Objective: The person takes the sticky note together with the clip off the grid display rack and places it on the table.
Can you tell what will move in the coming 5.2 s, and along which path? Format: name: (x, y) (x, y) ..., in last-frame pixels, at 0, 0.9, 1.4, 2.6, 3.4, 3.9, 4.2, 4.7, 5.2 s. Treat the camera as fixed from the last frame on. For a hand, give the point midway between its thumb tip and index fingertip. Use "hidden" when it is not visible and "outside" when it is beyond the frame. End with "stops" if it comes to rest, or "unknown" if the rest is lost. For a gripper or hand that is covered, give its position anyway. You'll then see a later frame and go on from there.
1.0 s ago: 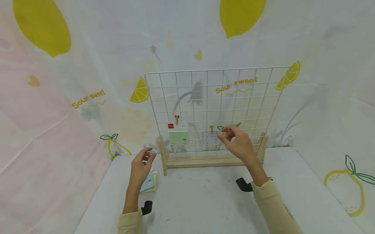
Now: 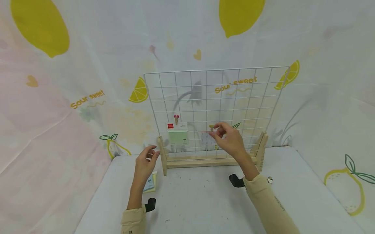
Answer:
left hand: (154, 150) (156, 148) (158, 147) (163, 143) (166, 141) stops
right hand: (209, 131) (197, 129) (193, 128) (180, 125) (173, 123) (171, 121) stops

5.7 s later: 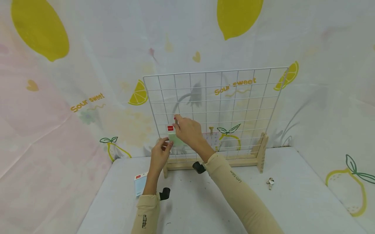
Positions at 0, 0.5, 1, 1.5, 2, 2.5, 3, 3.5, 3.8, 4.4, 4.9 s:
wooden clip with pink top: (176, 121) (176, 121) (177, 122) (177, 122) (178, 122) (178, 122) (179, 121) (179, 121) (180, 121) (183, 123) (187, 123)
right hand: (171, 122) (171, 121) (171, 122) (171, 122) (171, 121) (171, 121) (172, 120) (173, 120) (173, 121) (175, 121) (180, 122)

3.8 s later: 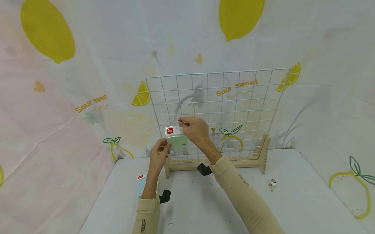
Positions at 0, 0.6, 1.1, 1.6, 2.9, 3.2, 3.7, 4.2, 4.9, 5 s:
green sticky note pack: (176, 138) (174, 139) (173, 140) (173, 141) (168, 143) (167, 144) (165, 145) (164, 147) (162, 150) (162, 150)
wooden clip with pink top: (182, 122) (185, 123) (189, 124) (192, 125) (199, 132) (203, 134) (207, 137) (214, 139) (221, 140) (221, 141)
left hand: (167, 143) (165, 143) (164, 144) (162, 145) (158, 147) (157, 148) (155, 149) (153, 151) (151, 154) (151, 154)
right hand: (175, 121) (177, 122) (182, 123) (185, 125) (192, 133) (196, 134) (201, 139) (207, 140) (214, 142) (214, 143)

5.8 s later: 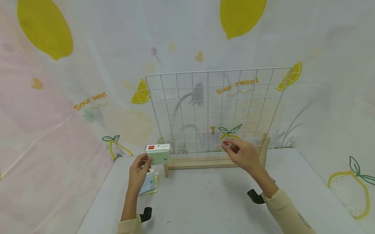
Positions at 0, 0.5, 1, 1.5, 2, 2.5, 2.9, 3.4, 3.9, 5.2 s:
green sticky note pack: (158, 154) (156, 157) (154, 161) (150, 165) (149, 169) (148, 173) (145, 175) (144, 177) (143, 180) (142, 183)
wooden clip with pink top: (227, 144) (235, 148) (245, 153) (252, 158) (259, 162) (265, 165) (270, 167) (273, 168) (274, 171) (270, 179)
left hand: (147, 158) (145, 161) (142, 165) (138, 169) (138, 173) (136, 175) (133, 177) (132, 179) (131, 181) (128, 187)
right hand: (221, 146) (230, 150) (239, 156) (246, 161) (253, 164) (260, 167) (265, 167) (269, 169) (270, 172) (274, 178)

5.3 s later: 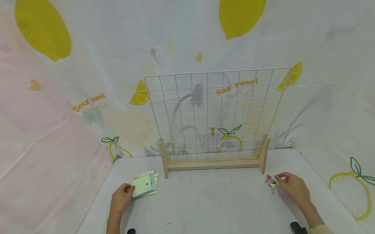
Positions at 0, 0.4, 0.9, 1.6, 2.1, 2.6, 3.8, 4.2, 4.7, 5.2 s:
left hand: (128, 188) (127, 184) (130, 178) (133, 172) (138, 169) (145, 166) (157, 157) (160, 155) (166, 153) (174, 151)
right hand: (275, 178) (274, 173) (271, 168) (267, 160) (263, 155) (258, 150) (242, 141) (237, 140) (231, 137) (225, 134)

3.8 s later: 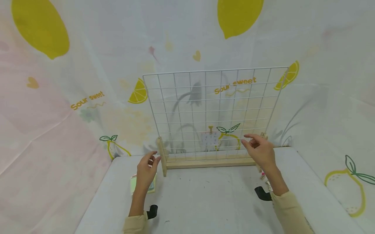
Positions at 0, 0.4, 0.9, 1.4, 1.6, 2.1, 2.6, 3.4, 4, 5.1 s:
left hand: (155, 156) (158, 154) (164, 151) (172, 150) (174, 149) (181, 148) (188, 147) (197, 146) stops
right hand: (240, 140) (235, 138) (229, 136) (223, 132) (220, 132) (216, 130) (210, 129) stops

